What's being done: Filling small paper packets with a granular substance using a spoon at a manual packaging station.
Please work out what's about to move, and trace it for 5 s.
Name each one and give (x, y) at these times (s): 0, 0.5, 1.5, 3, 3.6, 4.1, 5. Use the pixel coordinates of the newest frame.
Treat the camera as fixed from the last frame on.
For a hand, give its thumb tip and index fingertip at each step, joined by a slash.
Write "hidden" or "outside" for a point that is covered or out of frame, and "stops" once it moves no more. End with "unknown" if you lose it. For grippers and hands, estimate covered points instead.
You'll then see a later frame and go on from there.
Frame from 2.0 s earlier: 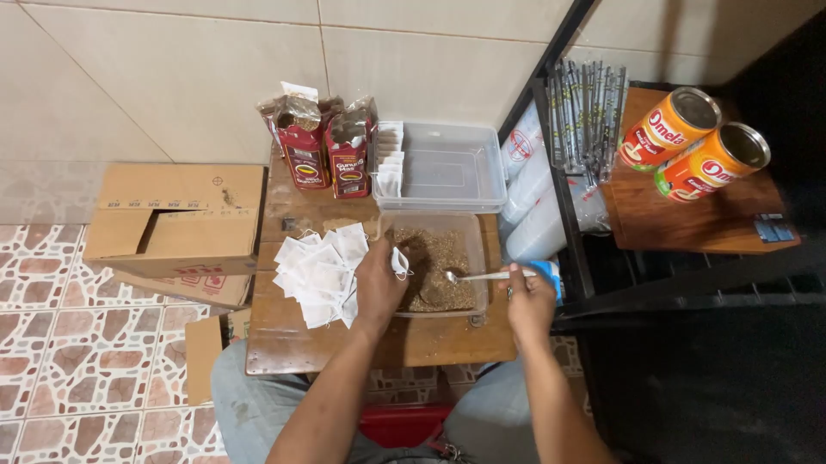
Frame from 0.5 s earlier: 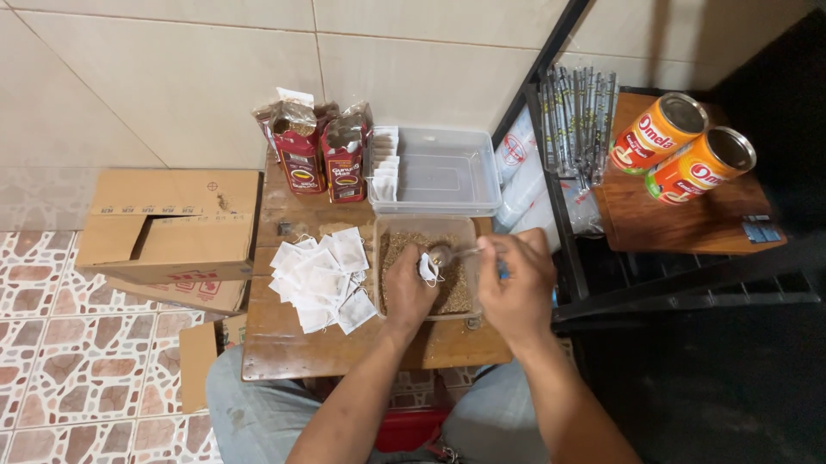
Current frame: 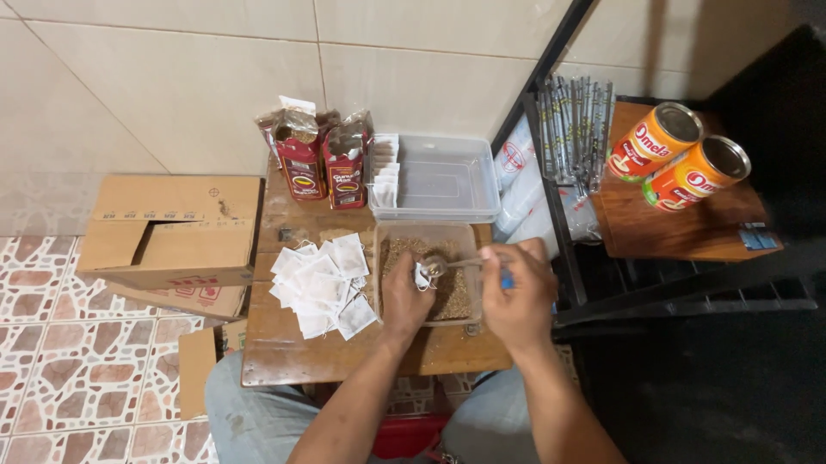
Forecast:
metal spoon: (465, 263) (465, 282) (460, 303) stops
white paper packet: (423, 276) (415, 272) (437, 273) stops
left hand: (438, 273)/(429, 269) (437, 261)/(419, 255) (432, 263)/(440, 263) (455, 275)/(450, 253) (444, 260)/(451, 260) (444, 260)/(446, 260) (437, 254)/(442, 256)
right hand: (490, 255)/(486, 260) (485, 283)/(480, 280) (447, 267)/(447, 267) (454, 259)/(448, 253) (456, 272)/(453, 267) (453, 265)/(450, 262) (453, 262)/(449, 258)

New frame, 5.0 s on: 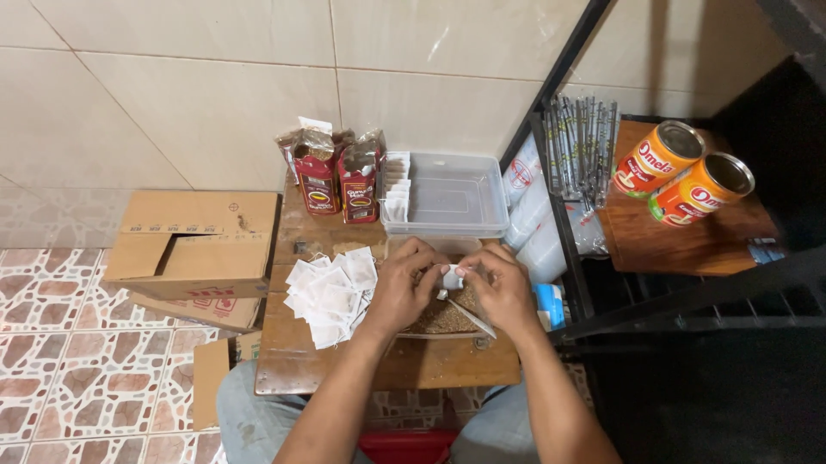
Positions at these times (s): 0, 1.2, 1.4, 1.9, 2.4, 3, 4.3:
left hand: (447, 263)/(451, 265) (451, 263)/(452, 264) (447, 265)/(444, 265) (460, 283)/(451, 258) (463, 284)/(458, 267) (455, 258)/(456, 258) (447, 262)/(444, 261)

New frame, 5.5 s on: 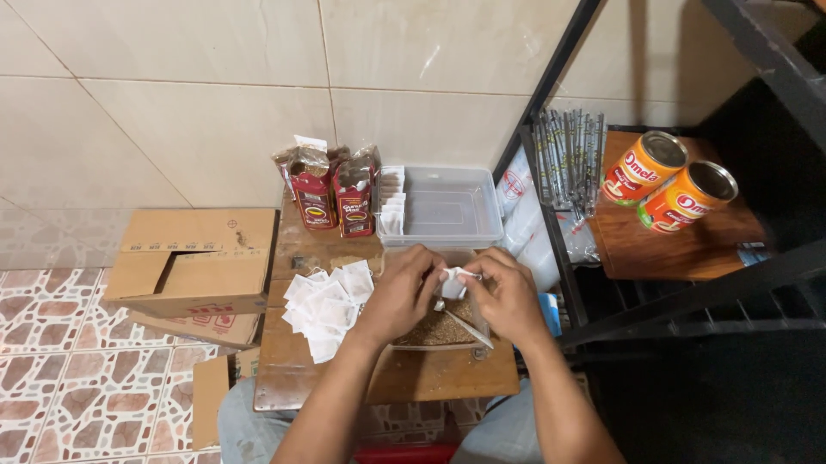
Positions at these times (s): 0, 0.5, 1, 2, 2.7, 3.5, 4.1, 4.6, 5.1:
white paper packet: (453, 284) (448, 289) (447, 292) (445, 278) (449, 264) (445, 273) (444, 285) (443, 280) (443, 278)
left hand: (446, 274)/(441, 276) (444, 275)/(444, 276) (446, 274)/(444, 279) (452, 300)/(447, 285) (456, 285)/(427, 245) (455, 286)/(449, 257) (446, 275)/(441, 276) (454, 284)/(447, 276) (458, 287)/(451, 277)

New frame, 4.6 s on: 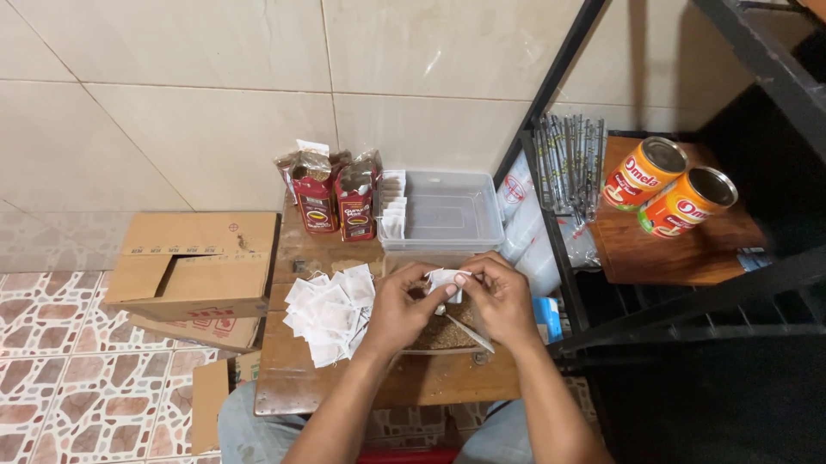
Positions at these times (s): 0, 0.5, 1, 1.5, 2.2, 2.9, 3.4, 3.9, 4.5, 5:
white paper packet: (445, 284) (444, 282) (443, 283) (445, 283) (449, 287) (443, 284) (442, 293) (437, 286) (436, 272) (438, 268)
left hand: (456, 288)/(449, 280) (460, 291)/(453, 281) (459, 302)/(453, 280) (446, 282)/(449, 282) (448, 283)/(444, 282) (461, 299)/(448, 293) (464, 317)/(451, 276) (435, 282)/(435, 283) (431, 263)/(434, 267) (451, 279)/(446, 259)
right hand: (458, 276)/(458, 275) (462, 271)/(460, 271) (459, 272)/(457, 273) (452, 282)/(451, 278) (459, 276)/(457, 274) (460, 276)/(460, 273) (459, 285)/(457, 282) (446, 280)/(444, 277) (444, 266)/(444, 263) (453, 261)/(453, 259)

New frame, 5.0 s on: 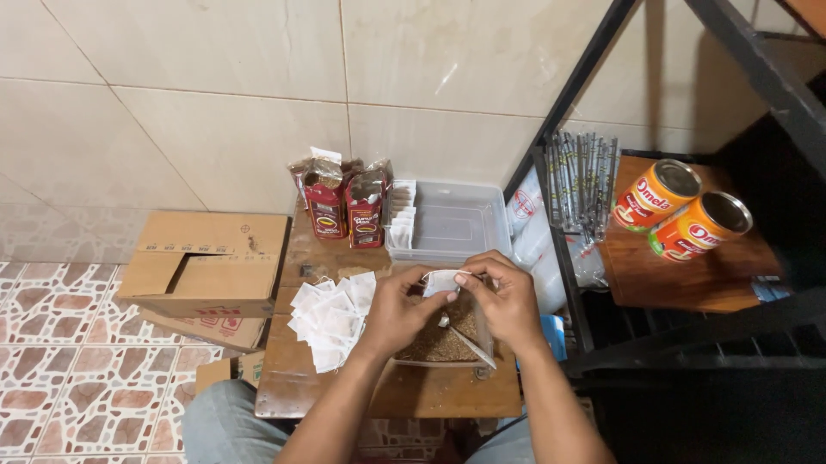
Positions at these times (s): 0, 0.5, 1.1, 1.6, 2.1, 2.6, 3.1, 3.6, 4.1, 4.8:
white paper packet: (441, 282) (434, 306) (451, 320) (465, 331) (469, 340) (477, 349) (492, 350) (467, 344) (427, 275) (416, 162)
left hand: (454, 294)/(450, 274) (458, 303)/(454, 285) (448, 296)/(451, 296) (451, 298)/(446, 295) (454, 306)/(452, 301) (456, 301)/(456, 305) (447, 298)/(448, 300) (455, 300)/(456, 300) (454, 311)/(451, 292) (411, 337)/(409, 318)
right hand: (457, 276)/(458, 274) (457, 279)/(458, 276) (460, 300)/(459, 293) (464, 302)/(460, 296) (465, 306)/(458, 302) (464, 305)/(457, 300) (470, 312)/(471, 281) (465, 298)/(460, 296) (452, 280)/(445, 279) (441, 186)/(436, 185)

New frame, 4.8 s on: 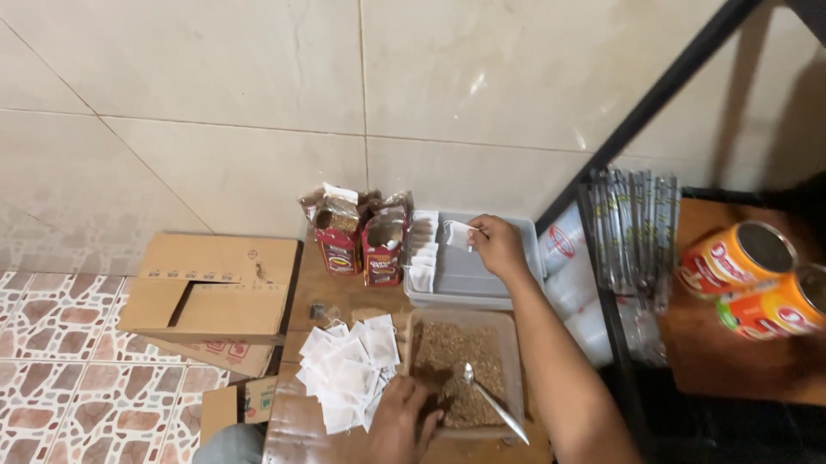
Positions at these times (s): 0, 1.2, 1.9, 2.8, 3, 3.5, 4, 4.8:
white paper packet: (460, 236) (450, 226) (441, 258) stops
white paper packet: hidden hidden hidden (384, 367) (378, 392) (376, 414) (393, 413) (442, 403)
left hand: (434, 412)/(433, 391) (441, 419)/(435, 392) (369, 384)/(372, 358) (369, 383)/(363, 342) (371, 393)/(371, 379) (378, 414)/(377, 407) (406, 416)/(400, 403) (448, 405)/(446, 390)
right hand: (474, 233)/(468, 231) (463, 227)/(467, 223) (424, 320)/(425, 315) (389, 377)/(391, 353) (379, 402)/(386, 374) (385, 428)/(387, 410) (408, 424)/(412, 411) (444, 440)/(435, 427)

